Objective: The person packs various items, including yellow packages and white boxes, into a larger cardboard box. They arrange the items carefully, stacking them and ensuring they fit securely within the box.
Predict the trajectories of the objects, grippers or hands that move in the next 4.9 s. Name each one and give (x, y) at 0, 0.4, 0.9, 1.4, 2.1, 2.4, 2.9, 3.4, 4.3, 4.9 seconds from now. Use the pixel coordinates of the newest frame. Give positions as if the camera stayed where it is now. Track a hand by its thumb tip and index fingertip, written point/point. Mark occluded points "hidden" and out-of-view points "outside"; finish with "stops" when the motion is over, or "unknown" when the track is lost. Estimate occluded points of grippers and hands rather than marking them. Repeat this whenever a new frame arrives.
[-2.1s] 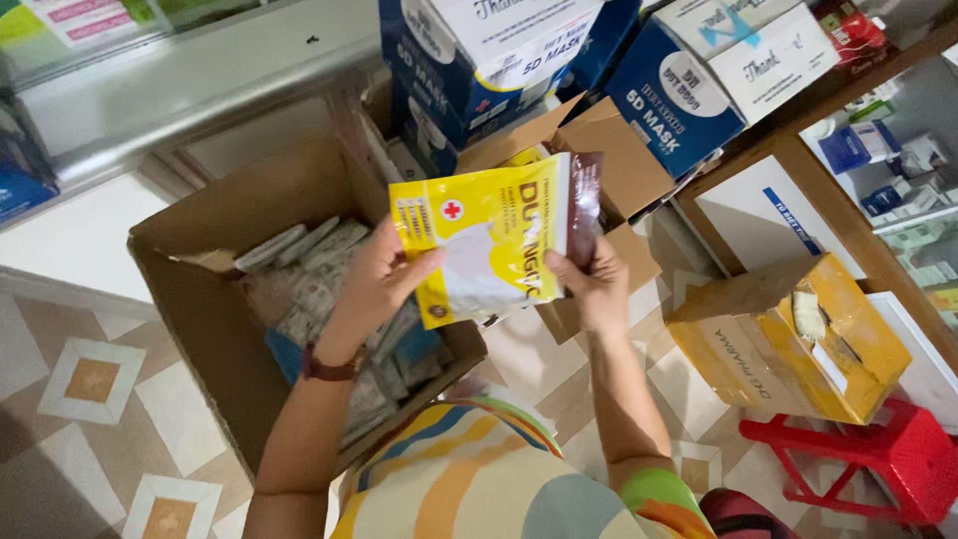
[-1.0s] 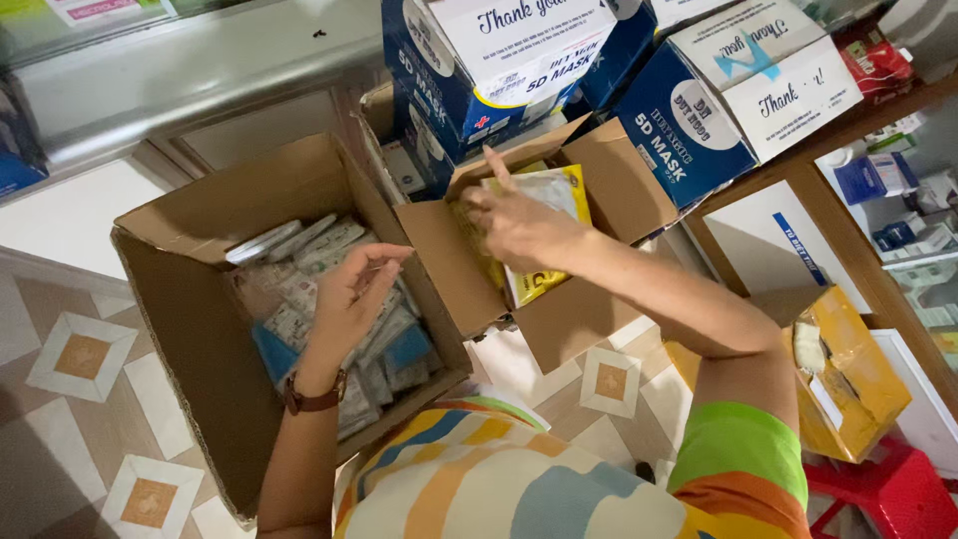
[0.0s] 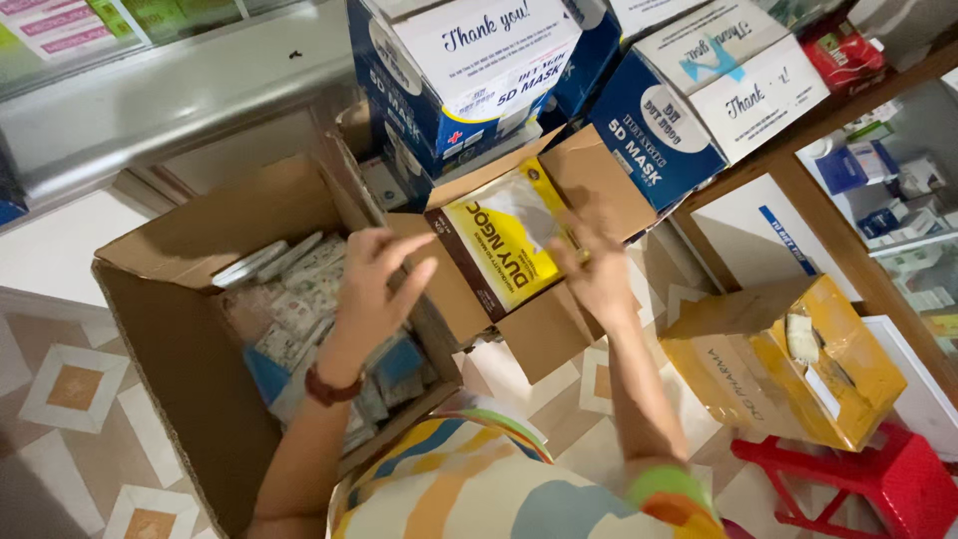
blue and white 5D mask box: (509, 247) (531, 239) (530, 237) (532, 236) (518, 241) (506, 232) (459, 201) stops
left hand: (428, 262)/(423, 236) (453, 186)/(454, 160) (494, 221)/(472, 170) (466, 265)/(463, 232) (477, 282)/(470, 246) (367, 267)/(369, 247) (167, 289)/(186, 271) (66, 277)/(71, 265) outside outside
right hand: (554, 244)/(561, 214) (643, 246)/(659, 223) (579, 262)/(582, 240) (671, 254)/(650, 219) (541, 260)/(543, 241) (527, 263)/(522, 253) (299, 372)/(284, 361) (217, 417)/(208, 402) outside outside

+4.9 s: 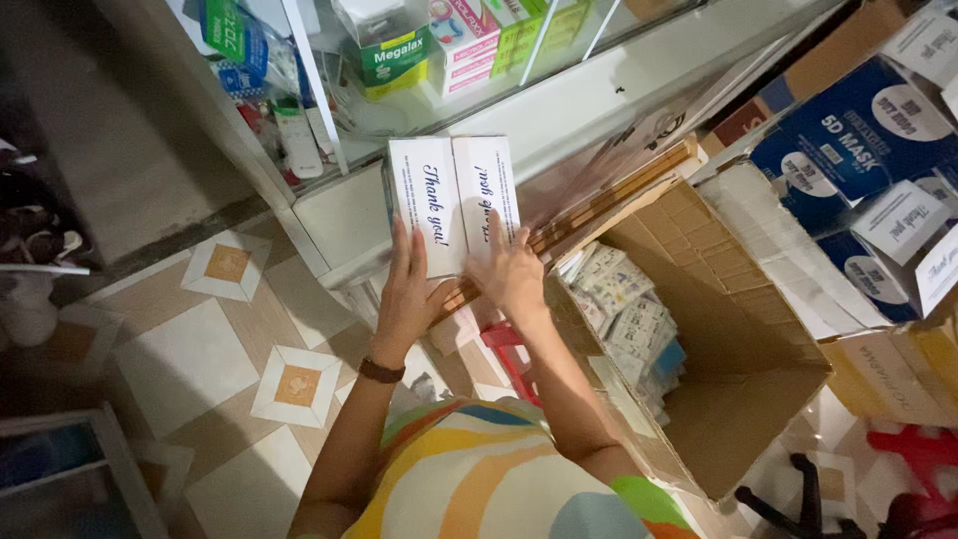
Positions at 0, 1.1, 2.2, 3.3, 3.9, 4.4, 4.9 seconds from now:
blue and white 5D mask box: (452, 202) (463, 216) (455, 223) (487, 221) (635, 228) (649, 215) (664, 211)
white patterned mask pack: hidden hidden hidden hidden hidden (660, 324) (815, 335)
left hand: (457, 282)/(413, 226) (382, 211)/(380, 186) (457, 302)/(452, 252) (409, 216)/(409, 180) (572, 183)/(590, 154) (594, 174)/(610, 147) (603, 175)/(632, 151)
right hand: (467, 258)/(499, 211) (533, 289)/(534, 269) (518, 293)/(516, 287) (593, 194)/(574, 203) (716, 290)/(694, 286) (645, 327)/(649, 338) (789, 362)/(799, 359)

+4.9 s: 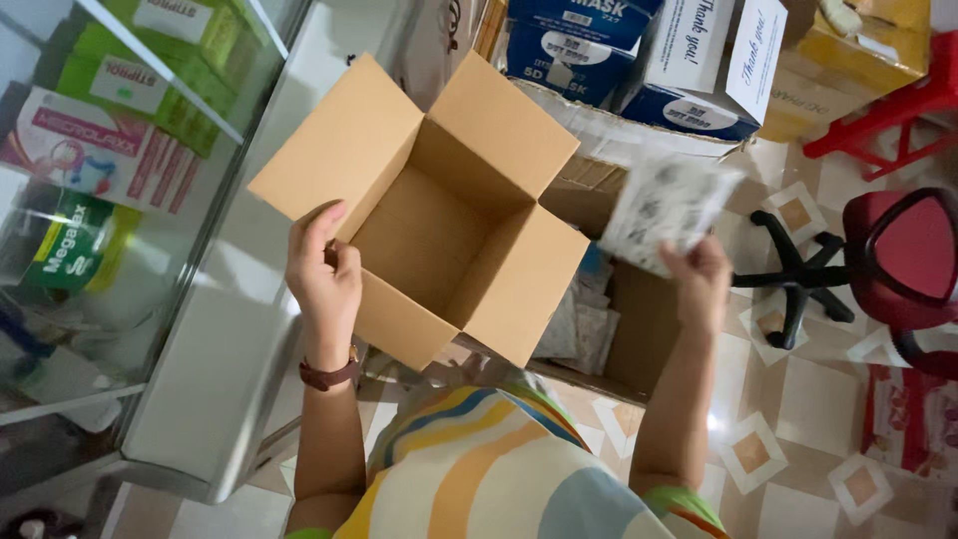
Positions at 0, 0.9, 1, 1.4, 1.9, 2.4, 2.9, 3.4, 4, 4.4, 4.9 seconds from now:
blue and white 5D mask box: (431, 225) (410, 244) (406, 247) (412, 232) (420, 230) (429, 229) (430, 230) (419, 256) (407, 264) (417, 245) (411, 232)
white patterned mask pack: (669, 210) (438, 202) (435, 202) (449, 189) stops
white and pale blue mask pack: hidden hidden hidden hidden (545, 311) (556, 314) (692, 157) (427, 216) (420, 229) (439, 209) (439, 209)
left hand: (339, 241)/(340, 204) (337, 256)/(332, 221) (333, 257)/(327, 223) (321, 242)/(316, 212) (328, 234)/(327, 212) (326, 244)/(325, 214) (337, 248)/(334, 218) (335, 266)/(330, 239) (319, 268)/(316, 237) (305, 251)/(309, 214) (314, 248)/(311, 217)
right hand: (664, 243)/(673, 231) (475, 215)/(485, 204) (479, 202)/(482, 195) (621, 164)/(617, 170) (543, 292)/(547, 296) (544, 294)/(556, 297) (704, 188)/(720, 170) (447, 225)/(459, 205) (451, 224)/(457, 199) (606, 192)/(602, 196) (558, 239)/(580, 228)

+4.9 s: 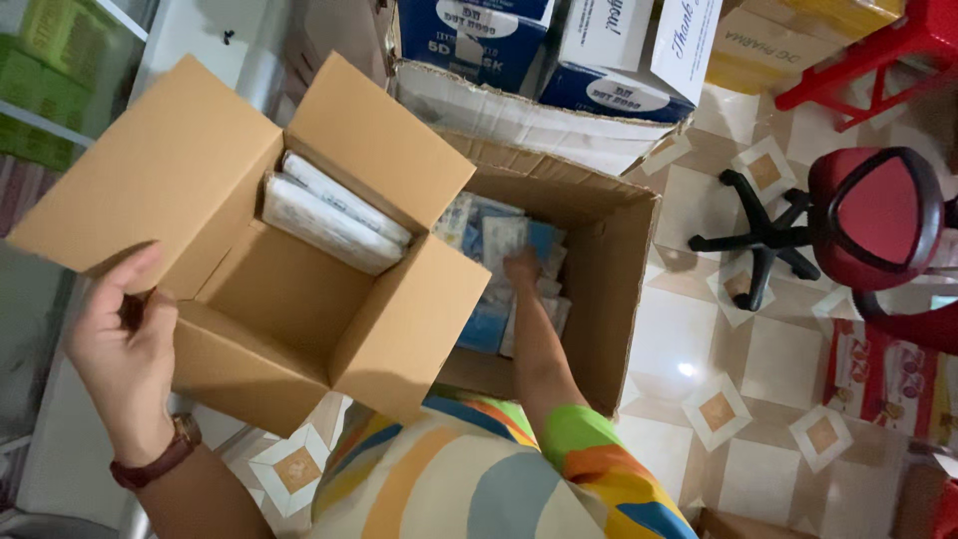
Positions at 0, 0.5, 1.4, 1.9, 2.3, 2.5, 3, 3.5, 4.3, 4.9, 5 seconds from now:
blue and white 5D mask box: (292, 262) (316, 258) (283, 316) (277, 318) (286, 283) (284, 278) (249, 283) (295, 272) (284, 309) stops
white mask pack: (504, 243) (509, 249) (300, 277) (284, 297) (287, 263) stops
white pink-patterned mask pack: (546, 322) (546, 322) (546, 322) (546, 322) (546, 322) (546, 322) (516, 330) (511, 326) (356, 262) (314, 291) (301, 298)
left hand: (163, 295)/(152, 262) (200, 273)/(178, 252) (188, 316)/(154, 282) (185, 317)/(151, 285) (161, 304)/(141, 269) (148, 304)/(128, 273) (111, 328)/(93, 288) (159, 295)/(136, 260) (188, 307)/(156, 272) (189, 312)/(154, 275) (188, 315)/(155, 278)
right hand: (497, 238)/(522, 223) (503, 255)/(523, 254) (348, 273)/(366, 250) (344, 270)/(361, 235) (546, 207)/(539, 208) (523, 250)/(521, 248) (511, 309)/(514, 299) (508, 328)/(505, 306) (378, 251)/(375, 209) (281, 266)/(265, 219) (295, 256)/(289, 219)

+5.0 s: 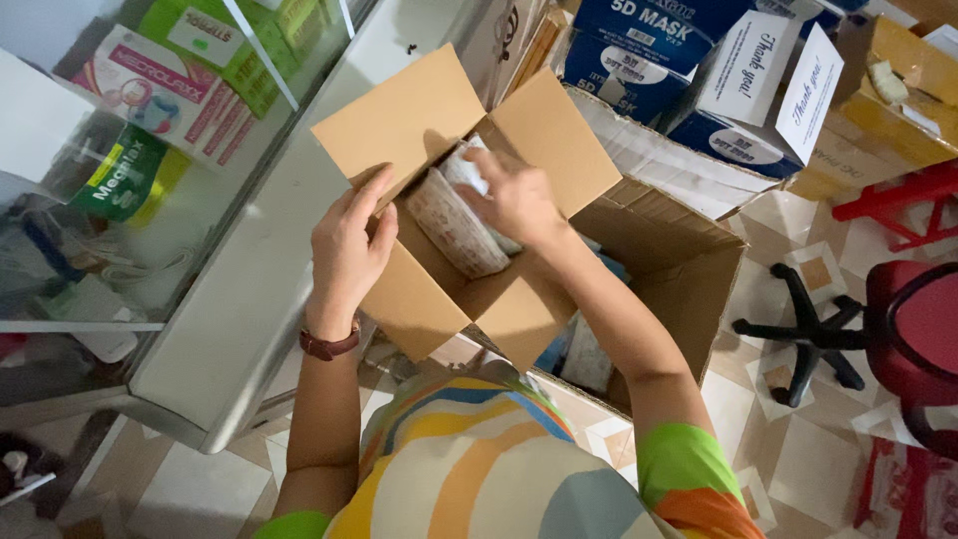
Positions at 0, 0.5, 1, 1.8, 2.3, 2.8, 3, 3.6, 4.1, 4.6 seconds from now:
blue and white 5D mask box: (465, 217) (439, 215) (418, 201) (450, 206) (453, 219) (457, 217) (456, 210) (427, 196) (396, 205) (432, 191)
white pink-patterned mask pack: (457, 225) (434, 196) stops
white green-patterned mask pack: (587, 359) (587, 359) (597, 319) (700, 220) (462, 222) (422, 236) (423, 232) (408, 217) stops
white mask pack: hidden hidden hidden hidden hidden hidden hidden hidden (549, 288) (580, 285)
left hand: (391, 207)/(389, 166) (347, 207)/(350, 173) (319, 206)/(320, 175) (362, 196)/(357, 163) (367, 203)/(369, 168) (375, 198)/(376, 162) (371, 196)/(373, 160) (333, 189)/(334, 161) (293, 212)/(293, 201) (337, 186)/(338, 154)
right hand: (460, 190)/(468, 156) (646, 235)/(642, 233) (577, 314)/(619, 298) (709, 243)/(742, 235) (483, 211)/(497, 175) (421, 227)/(438, 204) (426, 223)/(447, 201) (615, 247)/(613, 247) (576, 319)/(562, 298) (612, 289)/(619, 286)

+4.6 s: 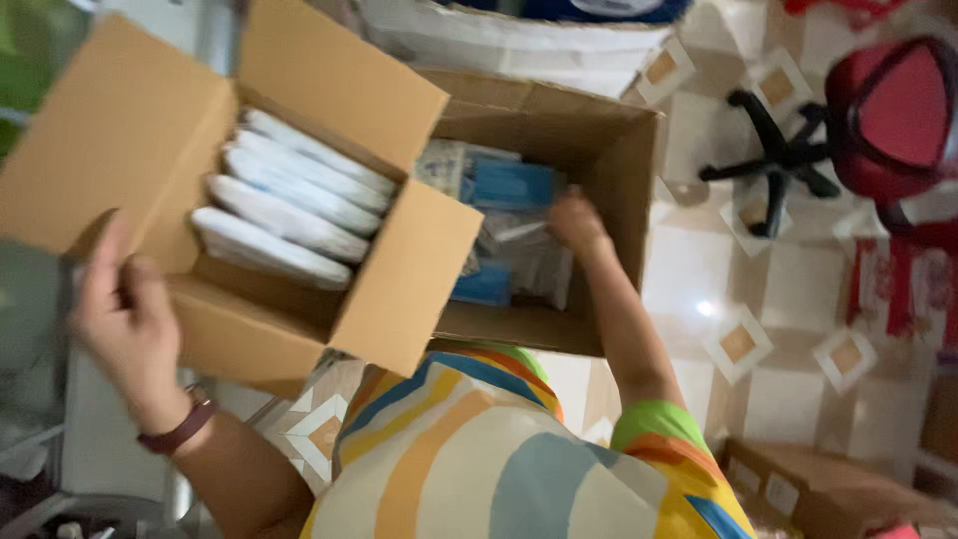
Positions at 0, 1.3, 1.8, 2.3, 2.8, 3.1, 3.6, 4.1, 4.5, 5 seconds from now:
blue and white 5D mask box: (277, 217) (254, 261) (236, 255) (256, 215) (276, 232) (288, 229) (259, 267) (271, 288) (259, 285) (274, 288)
white mask pack: (521, 229) (248, 262) (246, 286) stops
white colorful-print mask pack: (440, 168) (440, 168) (440, 168) (440, 168) (448, 170) (489, 151) (275, 286) (185, 399) (193, 340) (198, 338)
left hand: (137, 264)/(118, 225) (125, 285)/(100, 249) (82, 291)/(61, 254) (101, 263)/(82, 226) (135, 285)/(108, 251) (152, 285)/(125, 251) (128, 306)/(96, 272) (125, 315)/(91, 280) (125, 318)/(84, 281) (136, 315)/(94, 276)
right hand: (555, 225)/(563, 219) (309, 291)/(301, 274) (494, 146)/(489, 141) (475, 186)/(472, 188) (437, 176)/(450, 182) (521, 161)/(528, 146) (412, 258)/(416, 242) (277, 343)/(295, 317) (284, 330)/(279, 317) (254, 326)/(270, 304)

